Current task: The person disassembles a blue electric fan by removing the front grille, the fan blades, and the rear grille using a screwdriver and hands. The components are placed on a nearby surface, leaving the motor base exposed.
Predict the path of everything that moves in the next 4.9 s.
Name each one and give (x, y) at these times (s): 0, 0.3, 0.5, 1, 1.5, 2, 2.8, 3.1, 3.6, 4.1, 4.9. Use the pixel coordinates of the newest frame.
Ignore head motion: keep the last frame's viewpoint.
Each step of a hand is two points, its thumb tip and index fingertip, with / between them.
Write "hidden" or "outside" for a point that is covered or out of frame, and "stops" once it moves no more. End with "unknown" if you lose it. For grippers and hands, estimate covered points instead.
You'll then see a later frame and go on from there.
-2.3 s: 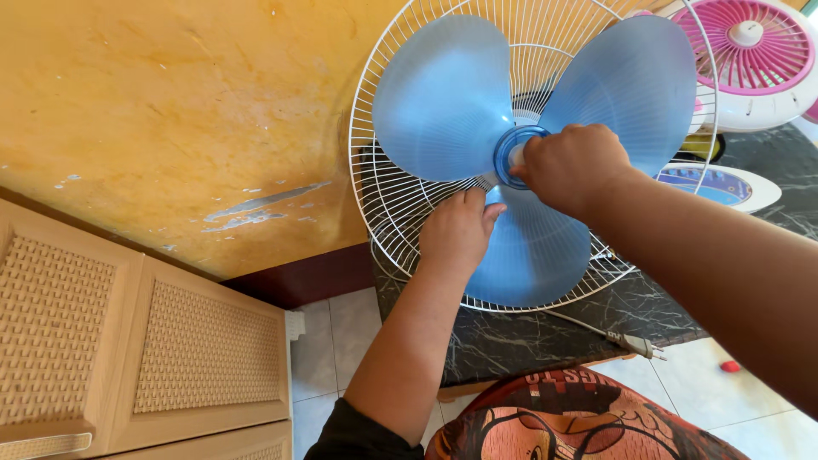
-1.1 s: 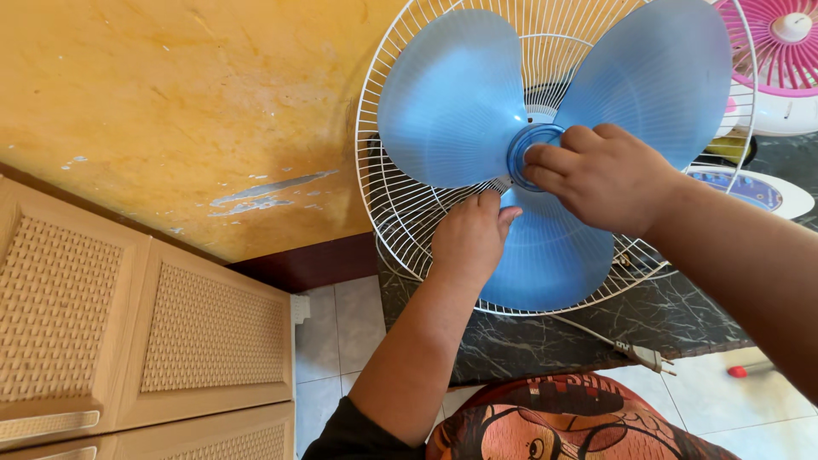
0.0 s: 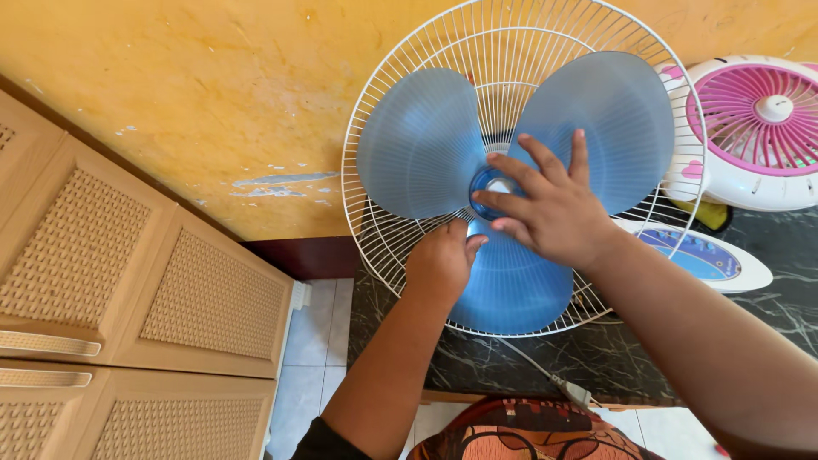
blue three-blade fan propeller: (498, 193) (496, 194) (499, 197) (501, 196) (507, 211) (524, 182) stops
small white blade cap: (498, 190) (494, 196) (495, 198) (501, 198) (535, 222) (654, 278) outside outside outside outside outside
left hand: (487, 240)/(462, 237) (485, 243)/(460, 244) (487, 245)/(462, 242) (487, 247)/(462, 245) (482, 256)/(465, 234) (629, 319)/(635, 299) outside outside outside outside outside/(740, 442)
right hand: (495, 229)/(490, 199) (495, 219)/(493, 189) (505, 194)/(524, 180) (501, 238)/(486, 205) (523, 232)/(520, 205) (664, 292)/(648, 268) outside outside outside outside outside

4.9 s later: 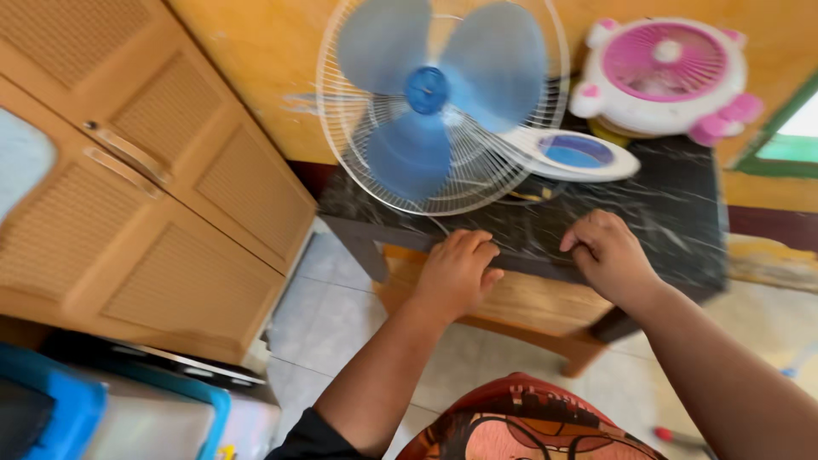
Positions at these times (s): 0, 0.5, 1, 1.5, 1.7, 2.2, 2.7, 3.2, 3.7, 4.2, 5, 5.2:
blue three-blade fan propeller: (427, 89) (427, 89) (427, 89) (409, 97) (412, 94) (437, 87) (630, 219) outside outside outside outside outside
left hand: (499, 276)/(494, 252) (392, 202)/(384, 184) (386, 121)/(372, 107) (395, 110)/(405, 102) (397, 107)/(406, 103) (410, 95)/(423, 98) (587, 203)/(599, 211) outside outside outside (808, 319)/(798, 290) (746, 275)/(739, 247)
right hand: (582, 250)/(568, 245) (452, 149)/(451, 144) (434, 124)/(436, 121) (414, 131)/(415, 116) (415, 129)/(417, 113) (447, 130)/(449, 117) (621, 296)/(620, 291) outside outside outside outside (811, 292)/(807, 282)

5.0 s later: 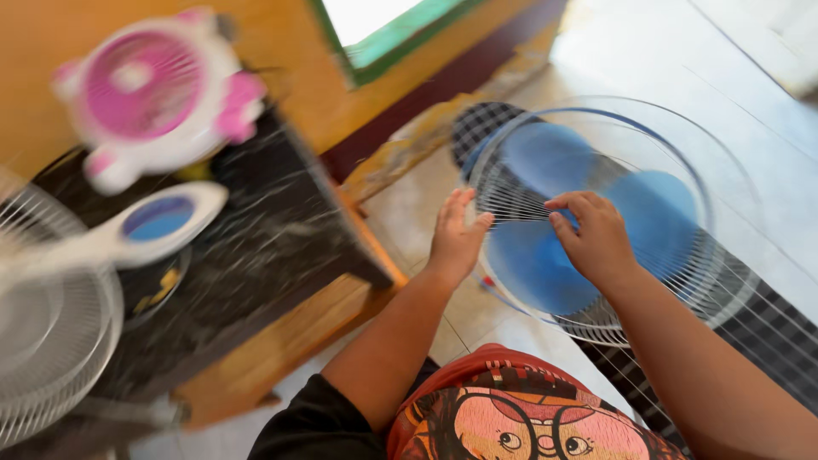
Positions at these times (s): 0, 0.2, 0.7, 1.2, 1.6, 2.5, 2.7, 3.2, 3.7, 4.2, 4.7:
white wire rear grille: (32, 307) (32, 307) (32, 307) (32, 307) (27, 255) (73, 239) (75, 241) (65, 243) (64, 245) (64, 250) (68, 238)
left hand: (487, 218)/(470, 192) (406, 237)/(386, 211) (88, 394)/(82, 371) outside outside (3, 388)/outside (3, 389)/outside outside outside outside (3, 383)/outside
right hand: (554, 217)/(552, 208) (450, 223)/(445, 212) (118, 353)/(114, 340) (11, 334)/outside outside (7, 288)/outside (4, 286)/outside (15, 289)/outside outside (5, 286)/outside outside

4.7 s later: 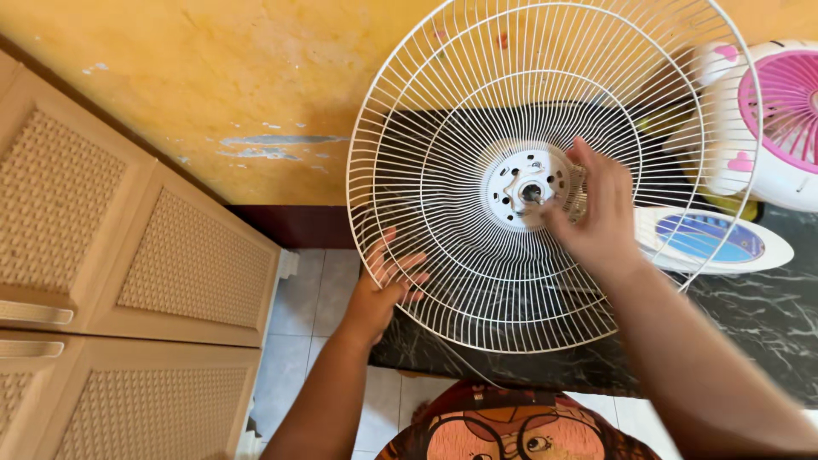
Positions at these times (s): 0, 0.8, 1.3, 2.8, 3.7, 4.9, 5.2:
right hand: (538, 200)/(575, 137) (533, 224)/(514, 175) (510, 225)/(560, 168) (497, 220)/(538, 179) (530, 218)/(551, 162) (543, 229)/(501, 181) (522, 225)/(529, 151)

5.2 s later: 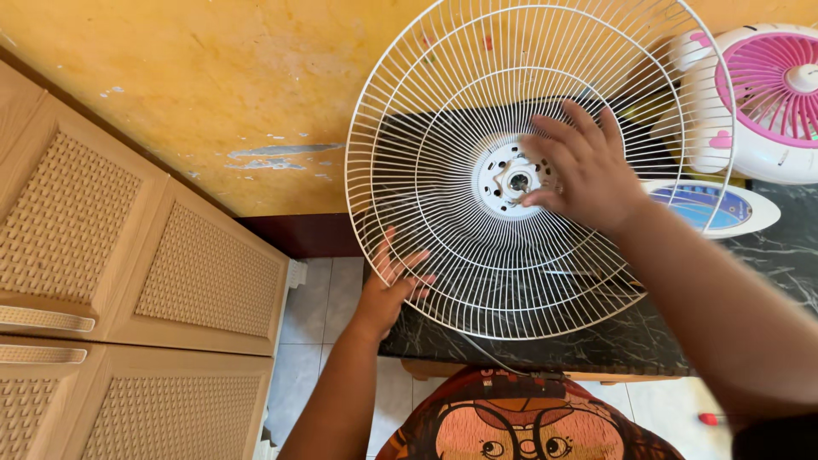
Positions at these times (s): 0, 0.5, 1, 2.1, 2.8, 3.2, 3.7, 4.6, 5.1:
left hand: (413, 279)/(391, 230) (416, 279)/(393, 232) (414, 276)/(392, 225) (413, 268)/(393, 215) (404, 261)/(387, 206) (406, 266)/(390, 208) (402, 266)/(382, 214) (409, 267)/(393, 215) (409, 270)/(394, 217)
right hand: (521, 207)/(523, 135) (496, 185)/(532, 156) (549, 204)/(493, 172) (537, 166)/(533, 150) (526, 195)/(506, 153) (549, 172)/(509, 138) (526, 180)/(549, 143) (543, 176)/(533, 137) (534, 160)/(531, 134)

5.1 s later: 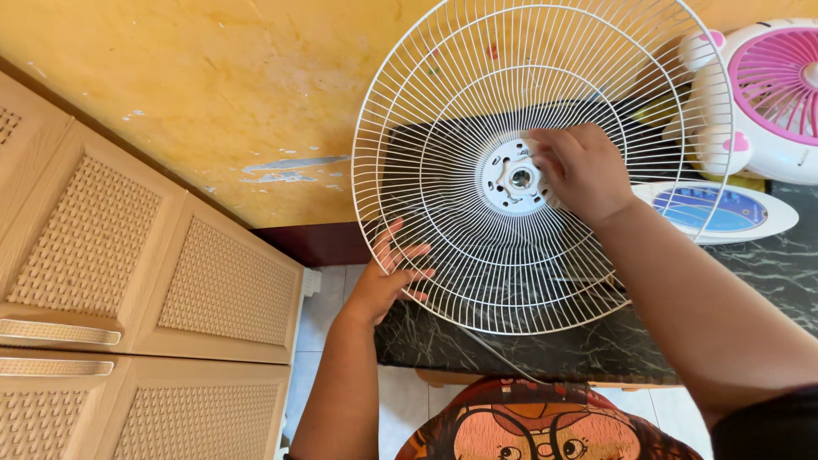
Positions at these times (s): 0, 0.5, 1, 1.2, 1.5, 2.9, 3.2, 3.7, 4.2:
white wire rear grille: (524, 172) (523, 173) (522, 166) (523, 169) (520, 176) (525, 172) (524, 168) (523, 167) (528, 195)
white star-shaped lock nut: (520, 179) (518, 183) (518, 174) (519, 177) (517, 182) (512, 183) (516, 174) (515, 174) (532, 209)
left hand: (414, 273)/(399, 221) (409, 270)/(390, 220) (415, 273)/(394, 222) (416, 272)/(397, 221) (414, 275)/(394, 223) (415, 278)/(397, 229) (420, 277)/(399, 231) (419, 274)/(397, 230) (405, 273)/(357, 242)
right hand: (536, 160)/(532, 134) (509, 165)/(514, 155) (501, 189)/(513, 153) (528, 196)/(523, 156) (528, 183)/(540, 170) (507, 220)/(493, 201) (525, 214)/(503, 178) (513, 205)/(492, 182) (514, 231)/(510, 221)

